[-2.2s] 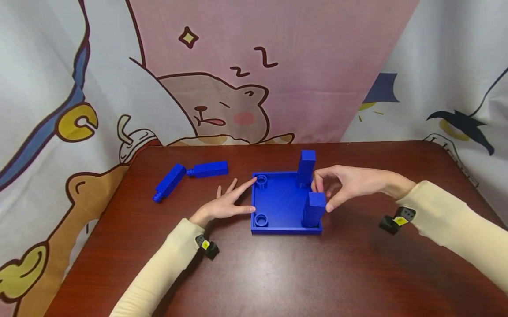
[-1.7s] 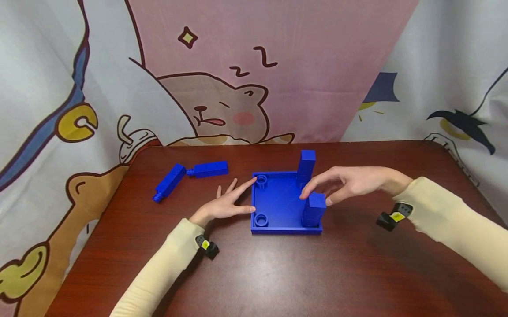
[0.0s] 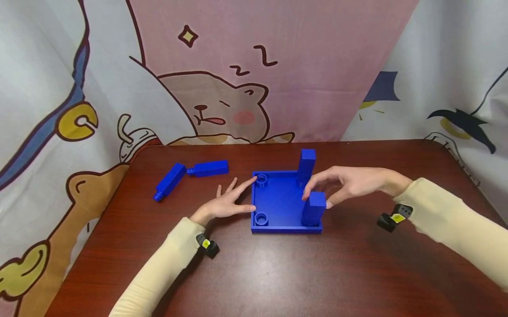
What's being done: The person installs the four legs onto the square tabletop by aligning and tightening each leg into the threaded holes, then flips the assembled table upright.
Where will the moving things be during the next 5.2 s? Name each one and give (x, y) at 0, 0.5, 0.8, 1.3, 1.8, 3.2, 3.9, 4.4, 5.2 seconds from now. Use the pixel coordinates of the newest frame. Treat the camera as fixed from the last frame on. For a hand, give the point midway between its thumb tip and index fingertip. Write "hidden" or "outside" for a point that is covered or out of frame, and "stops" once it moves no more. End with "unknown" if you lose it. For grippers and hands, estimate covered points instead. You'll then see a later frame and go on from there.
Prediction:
blue square table leg: (210, 168) (210, 168) (210, 168) (210, 168) (210, 168) (209, 168) (210, 168) (213, 168) (224, 165)
right hand: (321, 203) (320, 202) (320, 202) (325, 177) (321, 153) (312, 154) stops

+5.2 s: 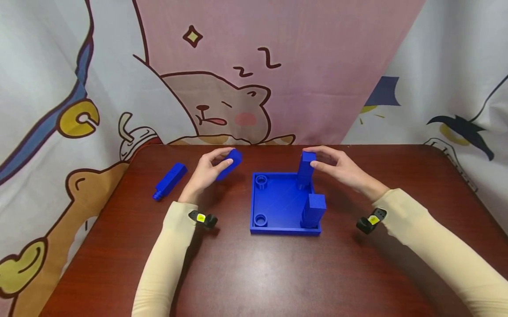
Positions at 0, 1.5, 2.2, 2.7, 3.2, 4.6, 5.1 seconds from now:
blue square table leg: (226, 166) (261, 166) stops
left hand: (237, 155) (263, 154) (267, 154) (266, 153) (268, 152) stops

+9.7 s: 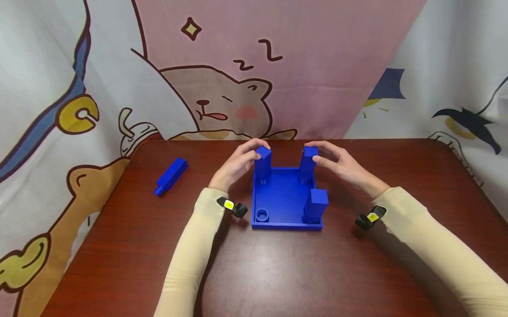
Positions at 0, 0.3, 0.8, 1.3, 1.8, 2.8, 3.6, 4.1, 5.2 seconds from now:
left hand: (270, 153) (267, 150) (266, 152) (266, 152) (266, 150) (264, 154) (265, 153) (265, 154) (211, 145)

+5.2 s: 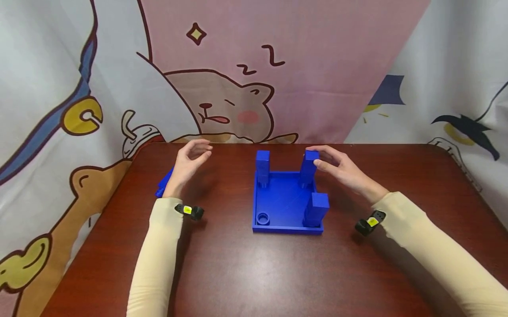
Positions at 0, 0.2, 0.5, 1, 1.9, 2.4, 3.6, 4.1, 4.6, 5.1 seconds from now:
blue square table leg: (166, 182) (166, 182) (166, 182) (176, 178) (181, 176) (195, 174) (231, 171) (248, 180) (265, 199) (266, 204)
left hand: (214, 147) (201, 148) (185, 154) (186, 160) (192, 161) (199, 154) (228, 159) (245, 168) (265, 186) (267, 192)

